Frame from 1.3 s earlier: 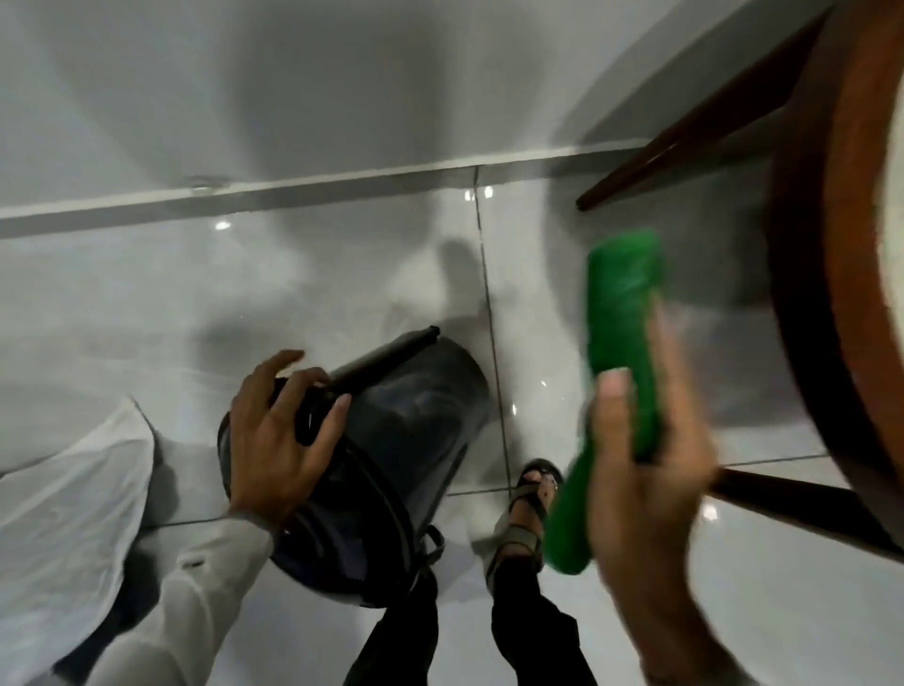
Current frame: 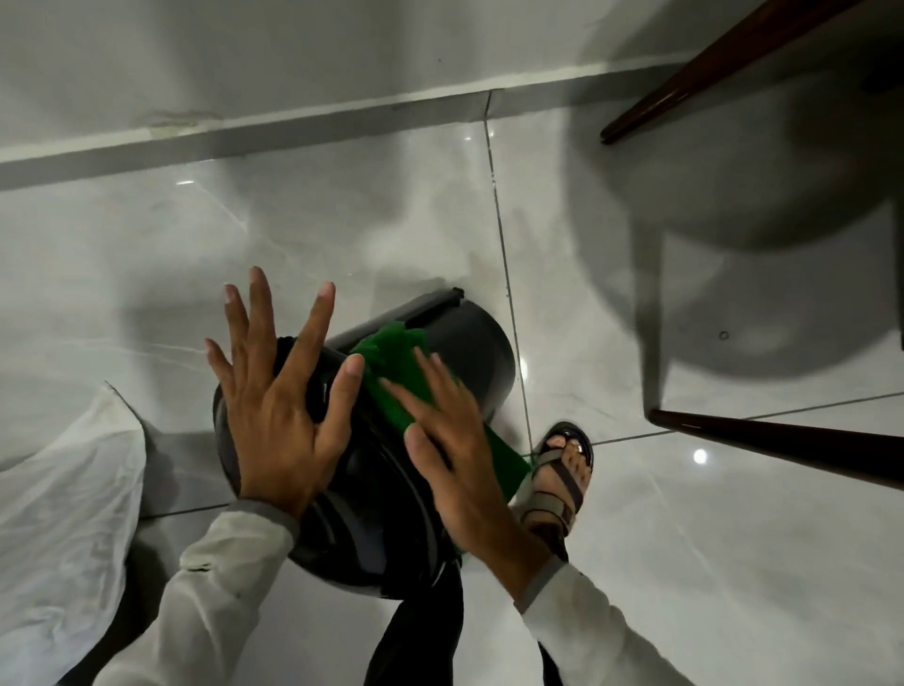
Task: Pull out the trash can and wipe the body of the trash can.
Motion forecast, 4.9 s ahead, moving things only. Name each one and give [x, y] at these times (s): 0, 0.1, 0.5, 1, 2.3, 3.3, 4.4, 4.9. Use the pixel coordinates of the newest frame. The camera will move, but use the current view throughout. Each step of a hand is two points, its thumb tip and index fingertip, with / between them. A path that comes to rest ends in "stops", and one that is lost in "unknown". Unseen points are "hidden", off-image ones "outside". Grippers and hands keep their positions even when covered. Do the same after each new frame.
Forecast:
black trash can: [370, 438] [383, 435] [428, 422] [393, 443] [368, 482] [380, 487] [380, 485] [453, 501]
green cleaning cloth: [412, 385] [415, 382] [511, 391] [433, 360] [492, 392] [462, 384] [455, 367] [557, 282]
left hand: [354, 353]/[320, 285] [359, 343]/[326, 278] [396, 330]/[366, 265] [388, 362]/[373, 310] [431, 474]/[297, 397] [429, 483]/[353, 390] [367, 436]/[337, 356] [438, 327]/[440, 357]
right hand: [410, 417]/[387, 369] [415, 403]/[393, 357] [524, 349]/[512, 354] [440, 377]/[425, 347] [484, 382]/[488, 372] [451, 371]/[450, 382] [435, 373]/[444, 360] [572, 267]/[562, 263]

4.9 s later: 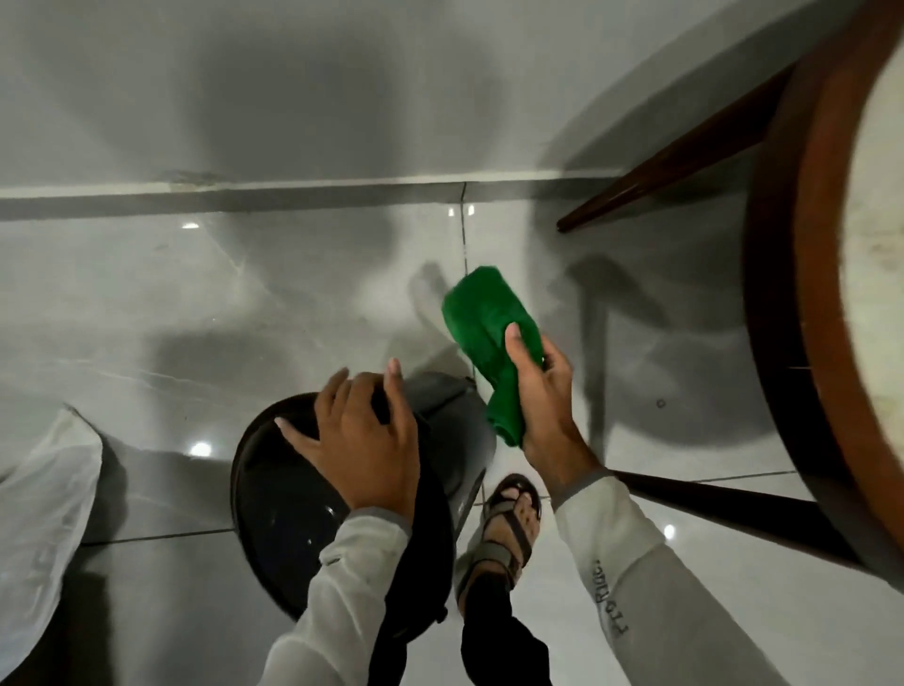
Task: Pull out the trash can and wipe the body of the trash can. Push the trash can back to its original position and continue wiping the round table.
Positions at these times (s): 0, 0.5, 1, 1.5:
black trash can: [367, 495] [412, 459] [508, 496] [508, 496]
green cleaning cloth: [494, 342] [546, 370] [562, 305] outside
left hand: [389, 371]/[391, 397] [475, 350]/[456, 350] [441, 272]/[410, 249] outside
right hand: [507, 332]/[498, 328] [553, 358]/[549, 354] [562, 296]/[564, 276] outside

